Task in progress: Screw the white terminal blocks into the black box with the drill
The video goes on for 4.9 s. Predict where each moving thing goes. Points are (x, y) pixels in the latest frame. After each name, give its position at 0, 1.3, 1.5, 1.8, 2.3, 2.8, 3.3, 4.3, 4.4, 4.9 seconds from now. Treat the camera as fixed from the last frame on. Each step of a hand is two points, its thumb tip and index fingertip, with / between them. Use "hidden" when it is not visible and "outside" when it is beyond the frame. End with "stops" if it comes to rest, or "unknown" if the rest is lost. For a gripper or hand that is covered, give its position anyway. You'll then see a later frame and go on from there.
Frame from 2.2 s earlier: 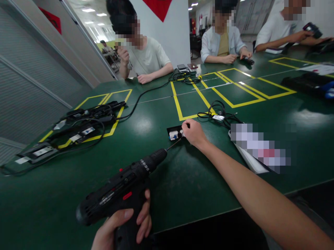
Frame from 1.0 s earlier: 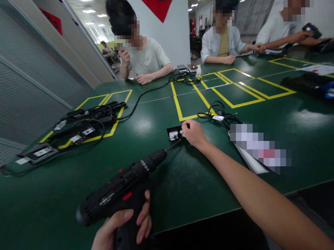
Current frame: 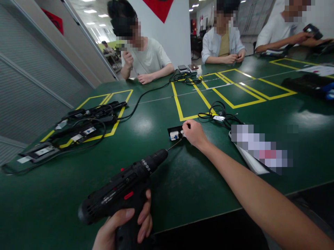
black cordless drill: (125, 193) (125, 194) (125, 193) (125, 194) (125, 194) (125, 193) (124, 194) (123, 194) (122, 195) (118, 205)
left hand: (136, 206)/(149, 197) (135, 207)/(149, 196) (135, 208)/(150, 197) (135, 208)/(149, 197) (135, 208)/(149, 197) (136, 208)/(150, 197) (135, 208)/(149, 197) (135, 209)/(149, 196) (134, 208)/(149, 196) (128, 220)/(149, 199)

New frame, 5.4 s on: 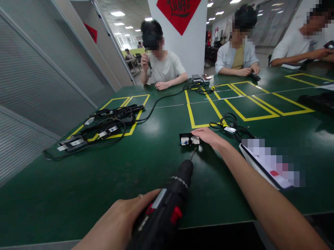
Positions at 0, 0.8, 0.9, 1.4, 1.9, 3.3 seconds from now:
black cordless drill: (164, 212) (201, 183) (204, 181) (207, 184) stops
left hand: (144, 223)/(155, 190) (198, 197)/(203, 166) (199, 197)/(205, 163) (191, 150)/(192, 135) (189, 148)/(191, 140) (184, 148)/(185, 133)
right hand: (193, 132)/(190, 135) (191, 132)/(189, 135) (191, 132)/(189, 135) (191, 133)/(190, 139) (191, 133)/(192, 140) (189, 149)/(191, 137)

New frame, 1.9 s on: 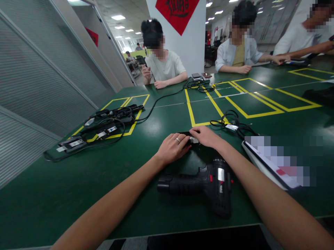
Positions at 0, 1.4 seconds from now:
left hand: (189, 147)/(191, 139) (183, 147)/(184, 132)
right hand: (190, 131)/(191, 138) (189, 148)/(190, 136)

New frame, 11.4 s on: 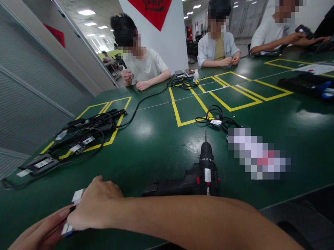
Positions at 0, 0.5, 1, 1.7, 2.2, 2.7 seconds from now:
black box with white terminal blocks: (74, 212) (83, 196) (151, 147) (170, 141) stops
right hand: (61, 232)/(96, 184) (78, 201)/(90, 194) (155, 154)/(152, 134) (174, 148)/(173, 132) (173, 145)/(172, 133) (173, 145)/(172, 131)

